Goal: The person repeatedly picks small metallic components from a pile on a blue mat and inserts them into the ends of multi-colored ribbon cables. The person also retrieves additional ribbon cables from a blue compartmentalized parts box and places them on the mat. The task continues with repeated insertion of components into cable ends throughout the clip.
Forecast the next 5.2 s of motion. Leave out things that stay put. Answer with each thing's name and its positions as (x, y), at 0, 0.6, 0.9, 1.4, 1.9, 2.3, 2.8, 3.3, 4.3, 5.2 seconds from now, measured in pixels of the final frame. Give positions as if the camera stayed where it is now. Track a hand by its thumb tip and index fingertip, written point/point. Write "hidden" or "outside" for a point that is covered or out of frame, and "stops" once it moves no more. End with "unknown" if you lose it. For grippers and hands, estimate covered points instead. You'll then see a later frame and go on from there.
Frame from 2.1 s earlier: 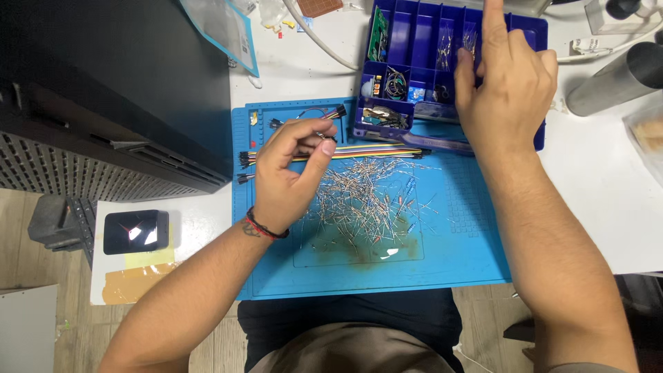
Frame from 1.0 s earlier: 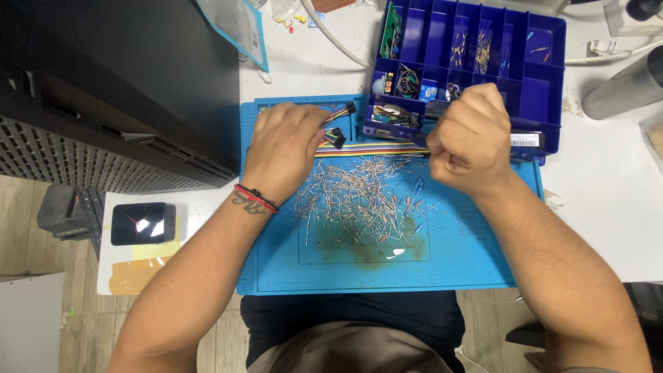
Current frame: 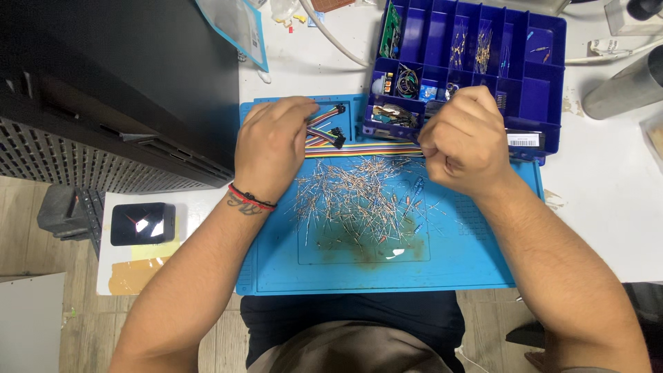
thin orange jumper wire: (314, 114) (365, 146) (368, 147) (366, 164) (370, 172) (370, 170) (358, 167) (368, 169) (368, 166) (374, 168)
left hand: (298, 117)/(316, 110) (349, 150)/(357, 149) (358, 159)/(362, 147) (369, 175)/(367, 169) (368, 180)/(376, 170) (366, 173)/(377, 163) (359, 161)/(359, 136) (365, 163)/(364, 163) (360, 167)/(364, 161) (370, 174)/(376, 163)
right hand: (443, 124)/(430, 156) (388, 157)/(370, 155) (387, 154)/(371, 153) (379, 172)/(362, 158) (373, 179)/(370, 171) (362, 184)/(359, 184) (372, 175)/(360, 179) (373, 176)/(387, 148) (372, 164)/(370, 160) (376, 162)/(376, 162)

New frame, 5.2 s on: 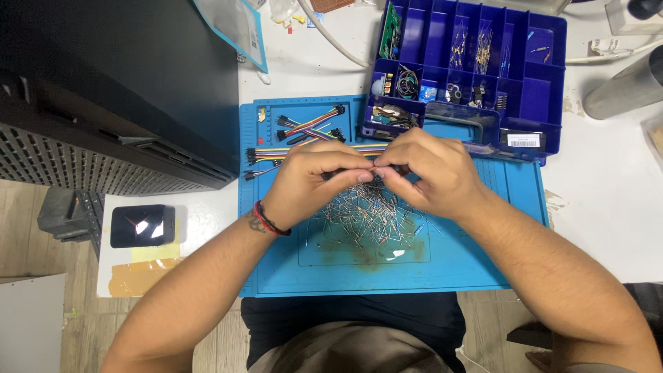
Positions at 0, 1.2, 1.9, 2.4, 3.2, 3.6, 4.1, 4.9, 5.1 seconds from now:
thin orange jumper wire: (374, 170) (417, 74) (409, 79) stops
short rainbow ribbon cable: (313, 122) (313, 122) (313, 122) (315, 119) (381, 157) (381, 166) (378, 173) (367, 187) (359, 174)
left hand: (370, 175)/(377, 165) (346, 145)/(347, 132) (295, 119)/(305, 94) (304, 122)/(298, 120) (371, 182)/(372, 166) (369, 185)/(380, 165) (371, 179)/(360, 173) (355, 170)/(375, 160) (357, 166)/(375, 150)
right hand: (376, 164)/(376, 164) (430, 88)/(419, 83) (417, 96)/(406, 92) (400, 110)/(408, 81) (384, 162)/(391, 145) (364, 189)/(379, 136) (364, 188)/(367, 157) (370, 213)/(356, 184) (366, 185)/(363, 183)

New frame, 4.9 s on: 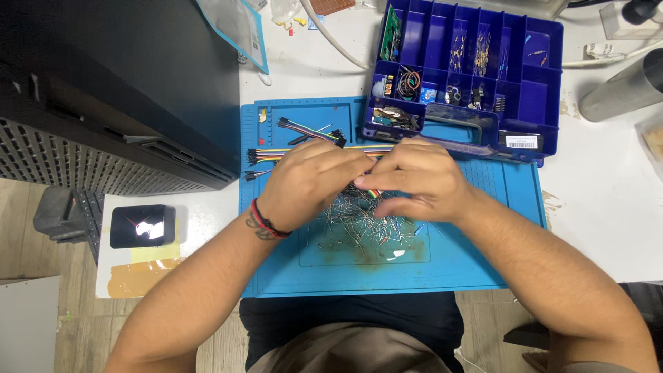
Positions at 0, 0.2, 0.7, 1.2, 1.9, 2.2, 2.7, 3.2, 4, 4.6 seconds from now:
short rainbow ribbon cable: (370, 186) (362, 174) (372, 169) (441, 23) (432, 37) stops
short yellow-green-white ribbon cable: (310, 131) (310, 131) (310, 131) (310, 131) (310, 131) (310, 131) (318, 132) (345, 122) (327, 129) (333, 117)
left hand: (356, 170)/(376, 161) (358, 167)/(376, 151) (368, 170)/(377, 150) (354, 155)/(350, 129) (302, 116)/(311, 107) (298, 132)/(309, 119) (294, 124)/(299, 128) (334, 134)/(332, 133) (326, 127)/(329, 119) (335, 132)/(338, 119)
right hand: (371, 213)/(357, 185) (367, 185)/(364, 183) (374, 166)/(376, 166) (438, 39)/(435, 32) (443, 47)/(434, 44) (441, 54)/(427, 58) (454, 51)/(449, 39) (376, 120)/(377, 88) (335, 152)/(323, 122) (351, 104)/(353, 74)

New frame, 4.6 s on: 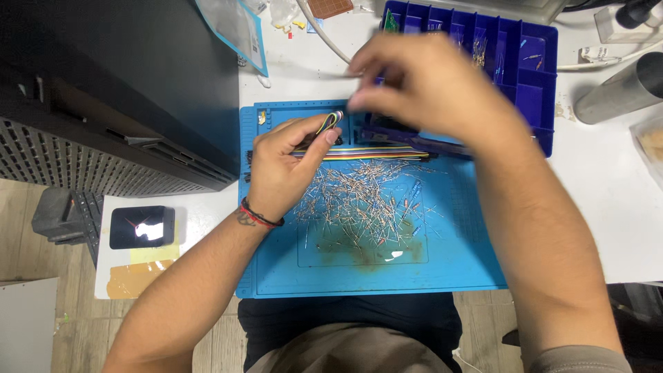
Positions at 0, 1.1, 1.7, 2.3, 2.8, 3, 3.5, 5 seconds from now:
short rainbow ribbon cable: (435, 29) (390, 76) (342, 117) (332, 109) (338, 116) (343, 108) (329, 115) (435, 28)
short yellow-green-white ribbon cable: (331, 120) (333, 127) (334, 134) (327, 118) (329, 125) (335, 120) (321, 124) (437, 31)
left hand: (334, 134)/(337, 121) (330, 134)/(337, 120) (328, 135)/(335, 123) (325, 131)/(325, 104) (329, 132)/(317, 90) (330, 134)/(327, 99) (344, 148)/(308, 123) (339, 143)/(336, 126)
right hand: (350, 106)/(352, 77) (392, 103)/(385, 58) (355, 149)/(332, 104) (337, 115)/(323, 97) (338, 123)/(325, 117) (339, 114)/(330, 107) (329, 122)/(325, 113) (453, 45)/(445, 37)

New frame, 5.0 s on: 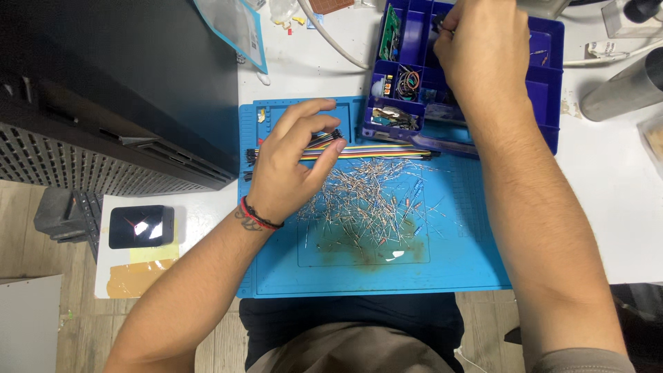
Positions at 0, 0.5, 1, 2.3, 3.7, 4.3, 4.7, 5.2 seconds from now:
short rainbow ribbon cable: (438, 23) hidden hidden (437, 53) stops
short yellow-green-white ribbon cable: (440, 26) hidden hidden (438, 54) stops
left hand: (340, 141)/(337, 124) (340, 142)/(339, 127) (337, 138)/(338, 126) (301, 161)/(308, 136) (298, 145)/(307, 142) (293, 144)/(299, 143) (294, 142)/(297, 140) (316, 169)/(319, 150)
right hand: (457, 40)/(448, 33) (454, 37)/(440, 31) (446, 49)/(433, 53) (330, 221)/(331, 191) (327, 228)/(333, 195) (328, 228)/(334, 195) (327, 226)/(334, 194) (339, 197)/(334, 176)

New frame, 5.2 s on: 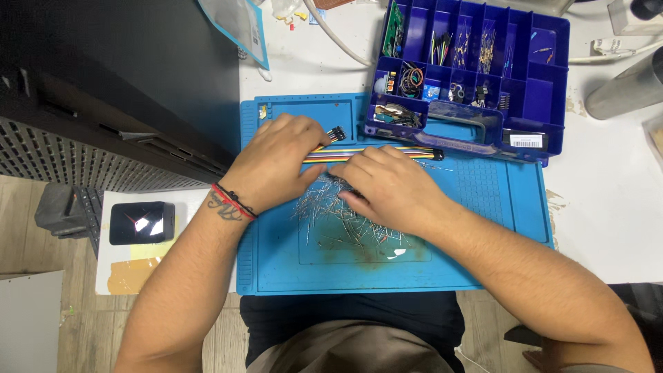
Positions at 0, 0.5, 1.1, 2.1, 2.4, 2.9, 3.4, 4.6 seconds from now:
thin dark jumper wire: hidden hidden (333, 148) (366, 143) (367, 159) (367, 171) (364, 169) (373, 170)
left hand: (318, 167)/(321, 147) (316, 163)/(317, 142) (312, 143)/(312, 142) (331, 170)/(334, 169) (346, 194)/(342, 176) (349, 176)/(340, 177) (358, 171)/(355, 171) (362, 169)/(366, 167)
right hand: (340, 195)/(336, 174) (346, 192)/(348, 183) (354, 165)/(353, 154) (404, 138)/(398, 132) (394, 153)/(388, 152) (386, 170)/(379, 165) (370, 175)/(369, 160) (378, 165)/(378, 165)

